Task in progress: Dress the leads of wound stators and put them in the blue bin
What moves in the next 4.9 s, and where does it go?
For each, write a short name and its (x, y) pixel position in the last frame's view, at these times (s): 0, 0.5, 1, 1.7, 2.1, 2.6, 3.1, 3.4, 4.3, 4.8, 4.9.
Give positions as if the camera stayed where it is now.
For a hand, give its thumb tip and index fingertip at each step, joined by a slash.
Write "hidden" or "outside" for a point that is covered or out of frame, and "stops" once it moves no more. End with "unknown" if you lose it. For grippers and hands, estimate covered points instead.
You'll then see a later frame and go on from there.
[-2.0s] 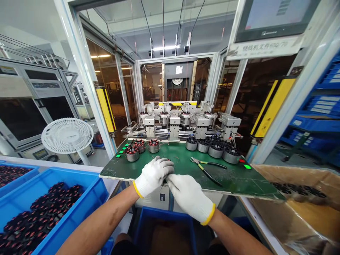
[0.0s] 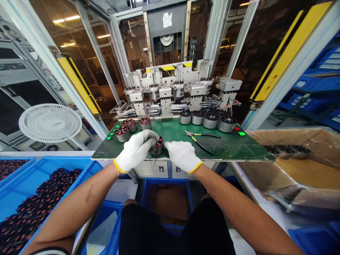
left hand: (153, 139)/(157, 141) (167, 128)/(169, 129) (161, 151)/(163, 146) (163, 146)/(162, 144) (160, 149)/(163, 143) (160, 148)/(159, 139) (160, 150)/(161, 134) (162, 152)/(161, 134) (161, 152)/(161, 135) stops
right hand: (172, 149)/(169, 148) (167, 157)/(167, 155) (167, 159)/(168, 160) (173, 153)/(172, 154) (170, 151)/(167, 145) (169, 151)/(168, 151) (154, 166)/(147, 152) (165, 148)/(163, 137) (161, 143)/(166, 147) (166, 149)/(166, 148) (163, 150)/(162, 152)

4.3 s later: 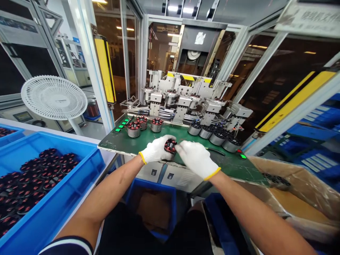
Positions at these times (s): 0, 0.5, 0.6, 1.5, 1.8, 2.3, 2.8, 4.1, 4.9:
copper-wound stator: (170, 149) (171, 149) (171, 149) (170, 152) (172, 150) (172, 151) (153, 191) (154, 221) (151, 209)
left hand: (173, 157)/(175, 141) (173, 157)/(176, 141) (172, 158)/(177, 142) (173, 154)/(167, 138) (180, 157)/(171, 141) (179, 158)/(172, 144) (156, 198)/(159, 181) (172, 235)/(171, 220) (154, 232)/(158, 206)
right hand: (177, 149)/(180, 154) (180, 156)/(178, 154) (178, 156)/(174, 158) unknown

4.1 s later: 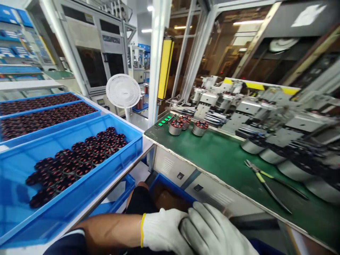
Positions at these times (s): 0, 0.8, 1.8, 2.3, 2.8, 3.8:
copper-wound stator: (185, 228) (181, 214) (180, 224) (180, 228) (175, 226) (176, 238)
green-handled wire cutters: (263, 178) (263, 178) hidden hidden hidden (209, 241)
left hand: outside/(204, 240) (182, 240)/(188, 216) (188, 252)/(188, 229) outside/(185, 224) (174, 251)/(179, 204) outside/(186, 218)
right hand: (202, 233)/(185, 221) (260, 188)/(271, 176) unknown

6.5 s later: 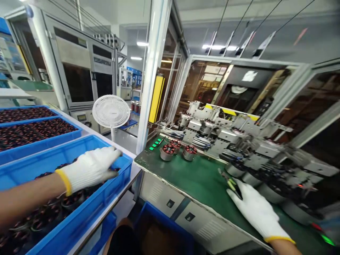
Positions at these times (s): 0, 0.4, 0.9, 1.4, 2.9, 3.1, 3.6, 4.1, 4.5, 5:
copper-wound stator: (167, 152) (169, 156) (173, 168) (195, 181) (197, 181) (195, 183) (196, 184) (199, 183) (196, 185) (205, 184)
green-handled wire cutters: (230, 182) (223, 186) (222, 188) hidden (240, 195) stops
left hand: (114, 173)/(115, 162) (171, 160)/(169, 151) (184, 175)/(176, 170) (204, 195)/(201, 185) (210, 180)/(213, 180) (209, 181)/(209, 181) (211, 183)/(212, 183) (216, 185)/(216, 185) (197, 210)/(206, 181) (232, 199)/(213, 180)
right hand: (230, 188)/(234, 180) (234, 196)/(237, 188) (232, 196)/(235, 190) (226, 184)/(224, 173) (232, 198)/(227, 193) (230, 185)/(224, 182) (223, 182)/(216, 183) (250, 192)/(242, 195) (238, 176)/(233, 177) (216, 184)/(213, 181)

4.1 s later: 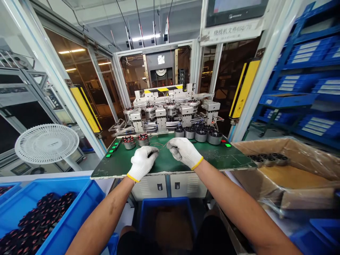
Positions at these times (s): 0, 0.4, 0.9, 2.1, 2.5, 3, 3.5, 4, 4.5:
left hand: (156, 152)/(159, 152) (148, 178)/(150, 154) (160, 156)/(153, 150) (147, 153)/(144, 153) (148, 153)/(148, 152) (150, 152)/(145, 152) (135, 148)/(136, 148) (129, 140)/(130, 129) (156, 166)/(160, 152)
right hand: (170, 144)/(168, 148) (169, 137)/(168, 140) (157, 152)/(158, 150) (186, 130)/(186, 125) (169, 148)/(166, 149) (161, 130)/(157, 123) (162, 154)/(159, 149) (150, 171)/(141, 162) (165, 155)/(161, 156)

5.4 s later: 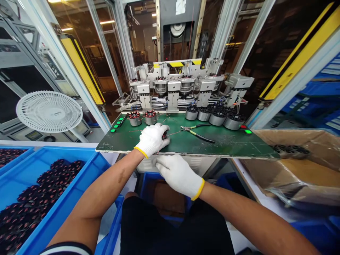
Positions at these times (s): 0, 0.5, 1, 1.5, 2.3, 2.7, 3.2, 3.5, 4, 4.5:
left hand: (169, 139)/(167, 131) (171, 137)/(167, 132) (161, 155)/(167, 153) (155, 153)/(165, 149) (176, 118)/(182, 116) (166, 143)/(168, 139) (165, 143)/(167, 142) (169, 138)/(169, 136) (165, 142)/(167, 126) (167, 142)/(163, 126)
right hand: (157, 162)/(154, 166) (177, 136)/(178, 135) (183, 136)/(178, 134) (179, 134)/(176, 134) (174, 150)/(173, 149) (174, 149)/(173, 149) (172, 132)/(164, 125) (180, 146)/(179, 149) (182, 123)/(179, 118) (187, 132)/(184, 129)

